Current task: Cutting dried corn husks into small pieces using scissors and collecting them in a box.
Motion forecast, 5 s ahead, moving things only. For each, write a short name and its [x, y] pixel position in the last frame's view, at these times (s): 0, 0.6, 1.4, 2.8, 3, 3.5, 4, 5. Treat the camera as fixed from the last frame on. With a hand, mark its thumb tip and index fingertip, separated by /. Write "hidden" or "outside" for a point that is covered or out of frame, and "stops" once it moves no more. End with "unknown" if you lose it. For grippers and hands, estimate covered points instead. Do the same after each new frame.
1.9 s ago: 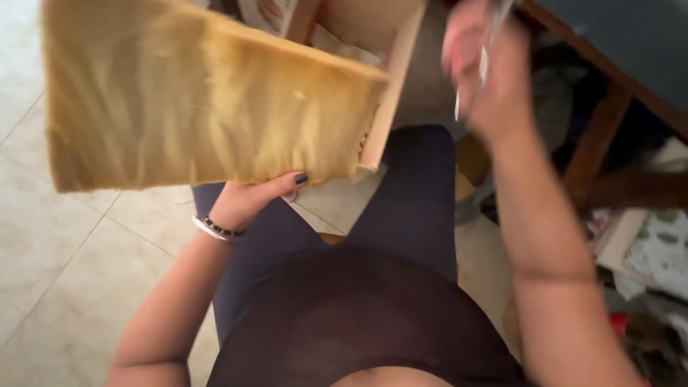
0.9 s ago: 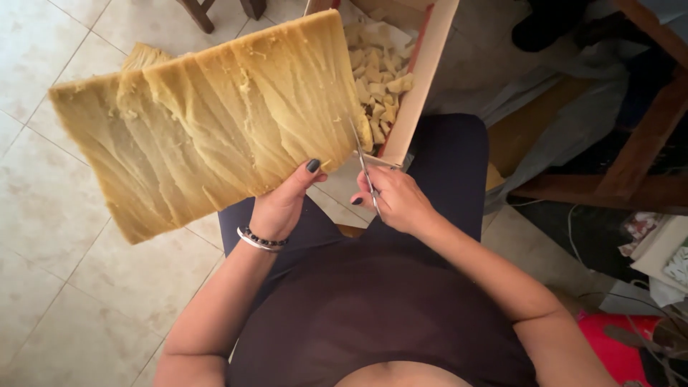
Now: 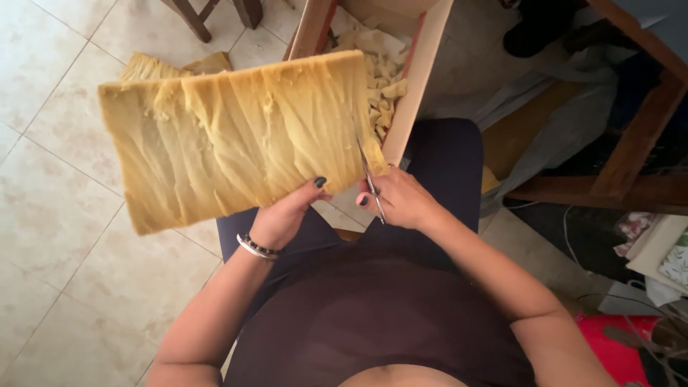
metal scissors: [368, 174] [356, 154] [365, 168] [371, 160] [365, 159] [430, 149] [452, 149] [419, 157]
large wrinkled yellow sheet: [242, 142] [254, 124] [259, 174] [269, 173] [271, 174] outside outside [368, 11]
wide yellow strip: hidden hidden hidden hidden [356, 141] outside outside [340, 90]
left hand: [320, 182]/[318, 166] [282, 184]/[312, 183] [321, 131]/[290, 118] [314, 153]/[352, 155] [303, 159]/[347, 147] [350, 42]/[368, 2] [463, 21]/[465, 17] [333, 130]/[344, 113]
right hand: [351, 198]/[367, 196] [346, 184]/[361, 193] [355, 208]/[370, 191] [361, 187]/[400, 172] [361, 191]/[399, 174] [414, 178]/[430, 179] [433, 181]/[440, 183] [402, 192]/[406, 182]

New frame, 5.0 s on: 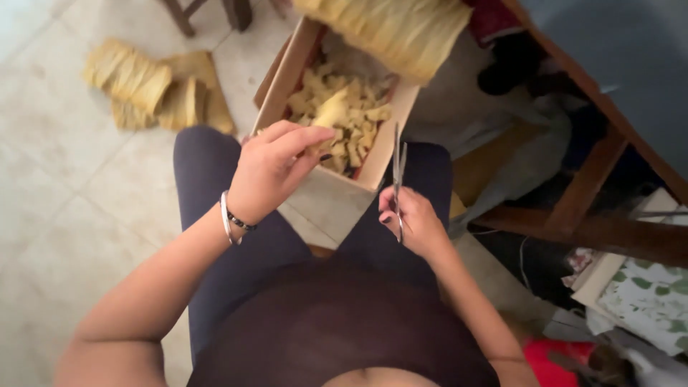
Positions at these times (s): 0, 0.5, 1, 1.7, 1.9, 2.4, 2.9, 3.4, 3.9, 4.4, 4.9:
metal scissors: [397, 183] [397, 145] [447, 122] [359, 186] [358, 180] [358, 177] [354, 183] [356, 182] [363, 209] [354, 189] [358, 178]
wide yellow strip: [329, 113] [269, 168] [358, 184] [338, 89] [332, 89] [332, 93] [327, 109] [338, 123] [336, 139] [339, 150] [347, 162]
left hand: [318, 150]/[331, 136] [352, 159]/[361, 153] [329, 207]/[331, 198] [345, 151]/[339, 124] [341, 148]/[333, 124] [339, 148]/[334, 127] [325, 121]/[314, 111] [335, 141]/[325, 129] [328, 130]/[312, 112] [329, 128]/[318, 113] [334, 139]/[326, 125]
right hand: [379, 216]/[382, 205] [351, 183]/[359, 175] [392, 145]/[400, 140] [349, 223]/[350, 205] [342, 214]/[353, 209] [344, 208]/[355, 218] [341, 219]/[351, 222] [339, 212]/[350, 213] [339, 212]/[359, 222] [338, 220]/[350, 220] [340, 209]/[366, 214]

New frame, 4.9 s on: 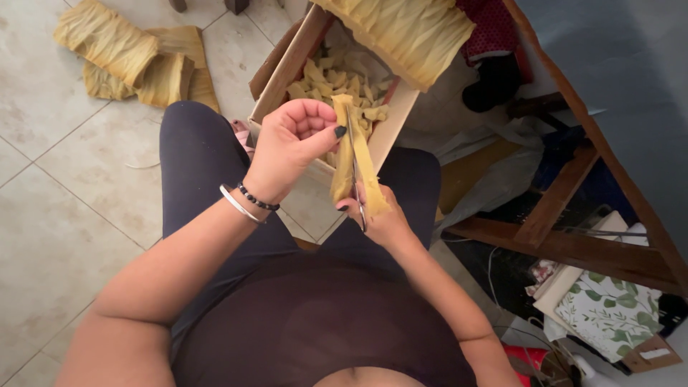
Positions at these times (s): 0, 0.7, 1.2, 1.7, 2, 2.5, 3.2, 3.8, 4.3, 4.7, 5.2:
metal scissors: [356, 172] [354, 167] [347, 184] [347, 191] [412, 207] [413, 168] [413, 155] [357, 177] [360, 180] [353, 176] [354, 187]
wide yellow strip: [354, 153] [356, 172] [352, 181] [338, 173] [319, 113] [346, 165] [303, 153] [309, 152] [300, 143] [316, 153] [308, 137]
left hand: [344, 129]/[336, 114] [348, 133]/[343, 123] [376, 165]/[380, 164] [351, 135]/[348, 142] [351, 118]/[331, 109] [352, 171]/[364, 131] [285, 169]/[289, 143] [290, 171]/[297, 147] [284, 159]/[288, 135] [306, 167]/[314, 144] [300, 151]/[307, 128]
right hand: [336, 201]/[359, 209] [334, 202]/[344, 193] [334, 211]/[326, 208] [354, 238]/[340, 239] [400, 250]/[395, 247] [354, 169]/[366, 155] [393, 175]/[385, 178] [346, 203]/[349, 215] [349, 207]/[353, 216] [346, 199]/[347, 215] [347, 212]/[348, 220]

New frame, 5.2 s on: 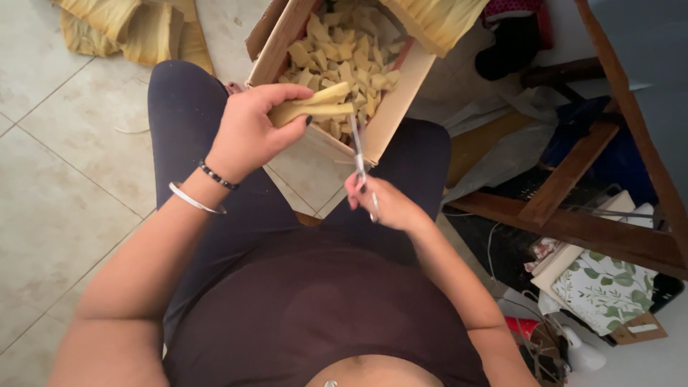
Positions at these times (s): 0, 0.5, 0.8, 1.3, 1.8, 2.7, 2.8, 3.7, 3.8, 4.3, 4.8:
wide yellow strip: [312, 106] [324, 120] [320, 114] [334, 123] [329, 112] [342, 119] [341, 117] [340, 111] [340, 107] [349, 116] [353, 119]
left hand: [303, 121]/[311, 96] [318, 131]/[328, 107] [316, 129]/[324, 104] [333, 135]/[343, 113] [331, 125]/[339, 102] [329, 134]/[328, 110] [330, 130]/[329, 105] [334, 123]/[332, 103] [332, 117]/[329, 96] [342, 125]/[341, 109] [352, 131]/[349, 110]
right hand: [351, 189]/[352, 196] [348, 176]/[354, 199] [354, 175]/[359, 198] [348, 179]/[349, 191] [354, 194]/[349, 199] [351, 170]/[357, 200] [353, 171]/[358, 198] [353, 175]/[356, 197] [356, 179]/[353, 197] [346, 174]/[351, 195] [348, 181]/[341, 189]

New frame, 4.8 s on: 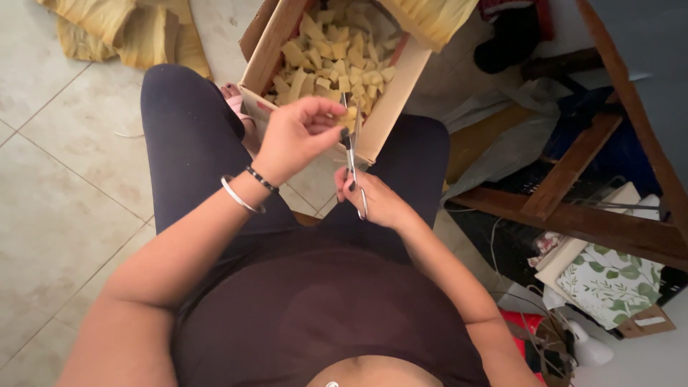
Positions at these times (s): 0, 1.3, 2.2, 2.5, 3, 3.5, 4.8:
metal scissors: [351, 158] [349, 158] [350, 148] [374, 146] [433, 163] [428, 155] [350, 160]
large wrinkled yellow sheet: [428, 17] [428, 17] [428, 17] [428, 17] outside outside [174, 44]
left hand: [347, 130]/[343, 108] [338, 126]/[342, 105] [337, 118]/[332, 99] [339, 113]/[341, 96] [421, 14]/[383, 26] [425, 33]/[409, 21] [327, 109]/[296, 73]
right hand: [344, 180]/[338, 188] [339, 187]/[343, 193] [339, 173]/[349, 197] [371, 173]/[360, 188] [425, 178]/[393, 180] [411, 174]/[402, 172] [338, 195]/[340, 190]

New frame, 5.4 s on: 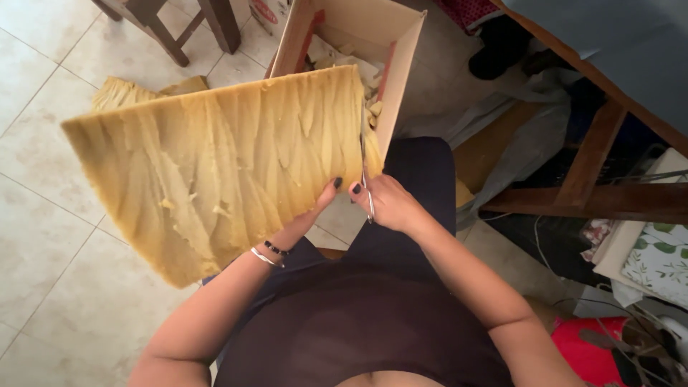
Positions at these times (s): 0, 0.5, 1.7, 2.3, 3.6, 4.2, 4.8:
metal scissors: [364, 167] [361, 165] [356, 168] [379, 182] [396, 186] [371, 202] [371, 195]
large wrinkled yellow sheet: [220, 163] [224, 154] [229, 126] [364, 41] [374, 65] stops
narrow yellow strip: [372, 148] [369, 140] [375, 169] [390, 179] [332, 152] [320, 175] [318, 183]
left hand: [333, 187]/[328, 171] [333, 193]/[319, 173] [304, 196]/[293, 172] [376, 62]/[371, 65] [305, 166]/[313, 147] [293, 187]/[305, 175] [296, 194]/[306, 182]
right hand: [349, 183]/[361, 203] [345, 186]/[358, 216] [361, 163]/[363, 199] [399, 187]/[388, 221] [387, 216]/[390, 219] [373, 221]/[370, 232] [367, 214]/[374, 230]

